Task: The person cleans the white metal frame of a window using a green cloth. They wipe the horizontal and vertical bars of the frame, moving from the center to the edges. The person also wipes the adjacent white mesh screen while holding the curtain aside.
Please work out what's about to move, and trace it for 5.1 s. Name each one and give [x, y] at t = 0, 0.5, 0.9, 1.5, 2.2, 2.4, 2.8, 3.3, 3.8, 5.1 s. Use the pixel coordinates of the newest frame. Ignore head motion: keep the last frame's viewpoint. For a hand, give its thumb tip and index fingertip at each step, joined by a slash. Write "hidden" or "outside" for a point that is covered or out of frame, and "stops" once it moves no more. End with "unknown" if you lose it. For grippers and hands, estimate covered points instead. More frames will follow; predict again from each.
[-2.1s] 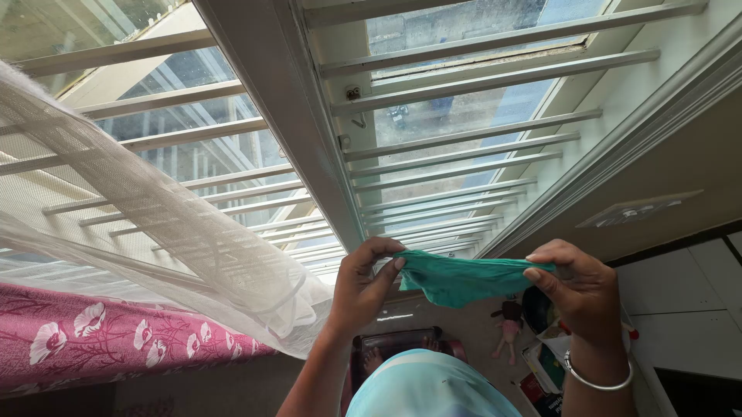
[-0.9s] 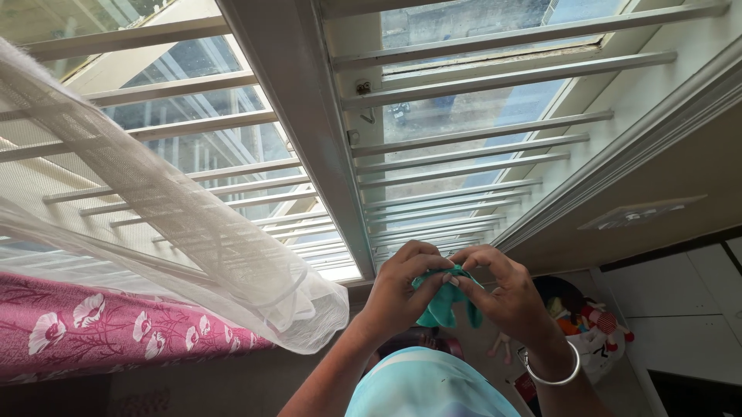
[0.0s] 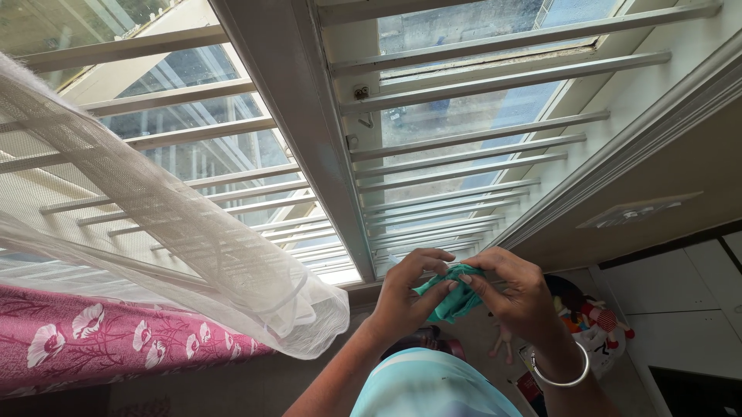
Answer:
green cleaning cloth: [452, 292] [468, 286] [514, 278] [526, 274] [516, 264] [518, 261] [476, 271] [481, 262] [445, 302] [452, 311]
left hand: [454, 287]/[448, 270] [458, 308]/[448, 292] [426, 311]/[414, 301] [412, 308]/[411, 300] [391, 283]/[392, 277] [377, 269]/[380, 261] [359, 256]/[361, 247] [365, 265]/[368, 259] [414, 277]/[415, 263] [439, 305]/[450, 274]
right hand: [465, 279]/[462, 267] [490, 275]/[490, 262] [597, 251]/[610, 247] [629, 246]/[640, 242] [633, 244]/[643, 238] [642, 241]/[656, 234] [594, 226]/[595, 221] [593, 226]/[594, 222] [458, 287]/[450, 268] [448, 296]/[447, 285]

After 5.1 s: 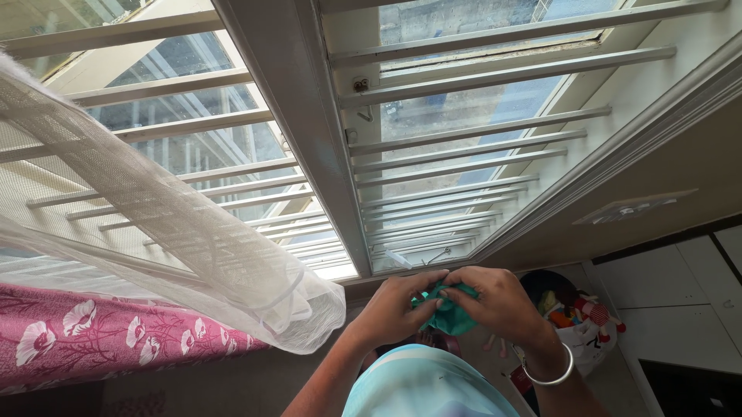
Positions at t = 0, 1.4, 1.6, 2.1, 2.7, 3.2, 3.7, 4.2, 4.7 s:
green cleaning cloth: [450, 309] [454, 252] [454, 259] [451, 267] [455, 270] [442, 282] [401, 305] [447, 288] [452, 276]
left hand: [437, 303]/[448, 272] [340, 248]/[340, 238] [341, 249]/[340, 235] [332, 249]/[328, 238] [348, 245]/[343, 235] [378, 258]/[373, 245] [441, 302]/[439, 284] [435, 302]/[422, 288] [406, 265]/[410, 266]
right hand: [446, 294]/[445, 282] [560, 246]/[560, 237] [563, 254]/[563, 244] [574, 272]/[574, 263] [559, 236]/[566, 226] [515, 259]/[520, 258] [438, 312]/[433, 281] [474, 280]/[461, 278] [504, 268]/[493, 266]

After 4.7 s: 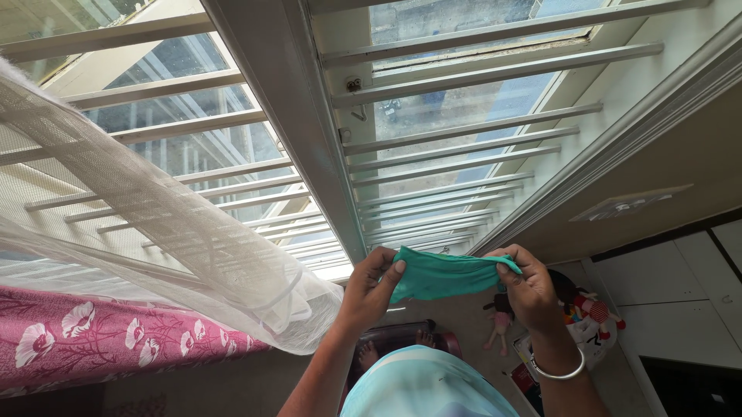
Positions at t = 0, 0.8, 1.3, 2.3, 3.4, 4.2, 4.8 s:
green cleaning cloth: [450, 275] [441, 265] [446, 281] [445, 319] [432, 275] [445, 282] [401, 271]
left hand: [403, 264]/[407, 265] [423, 266]/[420, 260] [391, 280]/[406, 274] [439, 315]/[439, 303] [438, 290]/[425, 253] [442, 297]/[436, 282] [369, 258]/[363, 250]
right hand: [502, 266]/[490, 264] [461, 263]/[462, 274] [494, 255]/[485, 259] [467, 318]/[459, 313] [453, 287]/[447, 269] [451, 310]/[443, 280] [424, 310]/[416, 296]

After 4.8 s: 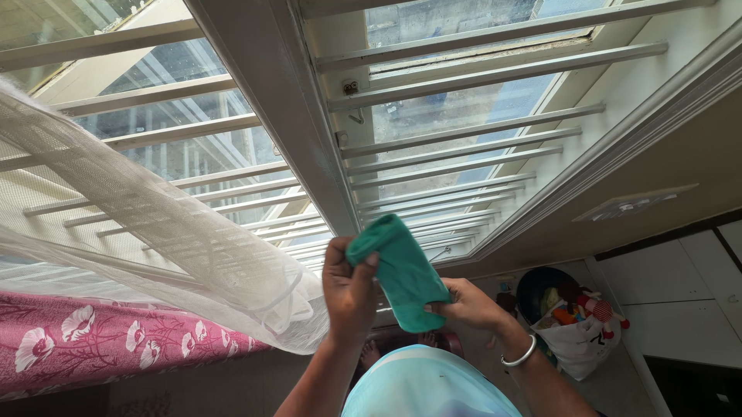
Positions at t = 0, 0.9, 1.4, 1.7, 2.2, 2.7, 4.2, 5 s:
green cleaning cloth: [403, 271] [416, 264] [451, 271] [452, 267] [444, 279] [436, 271] [540, 127] [412, 154]
left hand: [371, 258]/[365, 250] [350, 250]/[341, 240] [452, 297]/[439, 280] [453, 301]/[444, 284] [393, 271]/[425, 267] [416, 271]/[419, 271] [352, 183]/[277, 144] [351, 181]/[274, 151]
right hand: [427, 310]/[419, 296] [481, 254]/[473, 252] [472, 254]/[453, 255] [461, 268]/[455, 247] [470, 270]/[451, 253] [454, 267]/[456, 261] [532, 159]/[545, 116] [404, 177]/[393, 151]

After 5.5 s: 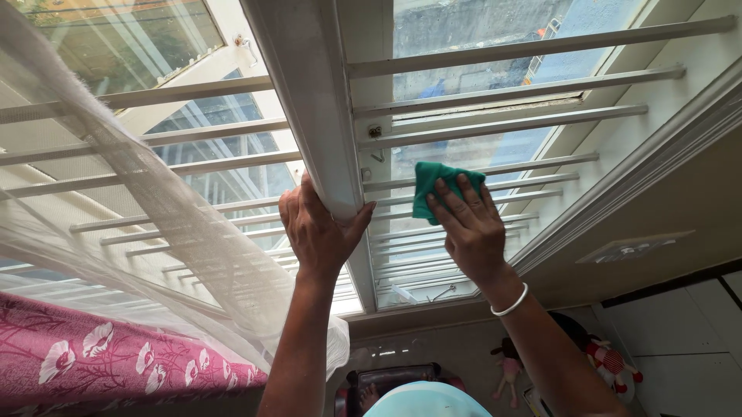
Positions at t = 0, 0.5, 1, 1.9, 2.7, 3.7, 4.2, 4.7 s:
green cleaning cloth: [444, 190] [518, 174] [595, 158] [473, 162] [402, 179] [549, 160] [575, 144] [561, 150]
right hand: [450, 212]/[427, 197] [524, 198]/[509, 175] [596, 180]/[594, 151] [464, 178]/[467, 156] [409, 196]/[399, 178] [565, 184]/[556, 154] [582, 162]/[585, 143] [573, 164]/[568, 149]

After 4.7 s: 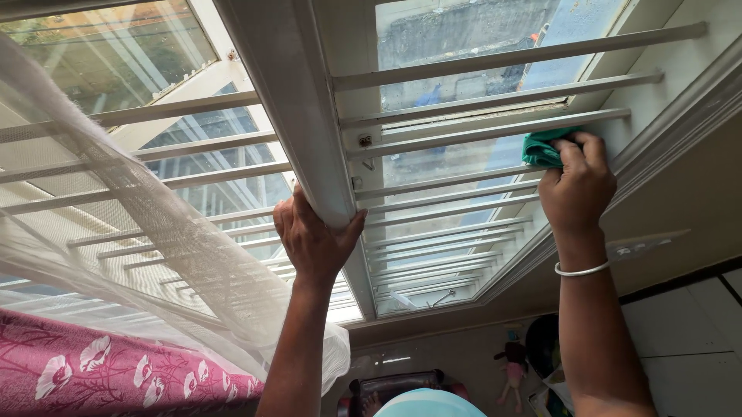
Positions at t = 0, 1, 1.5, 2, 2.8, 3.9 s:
green cleaning cloth: [550, 148] [534, 189] [501, 187] [402, 196] [443, 205] [552, 170]
right hand: [561, 162]/[556, 147] [536, 197]/[536, 179] [495, 203]/[494, 184] [402, 209]/[399, 196] [453, 214]/[440, 204] [560, 194]/[553, 164]

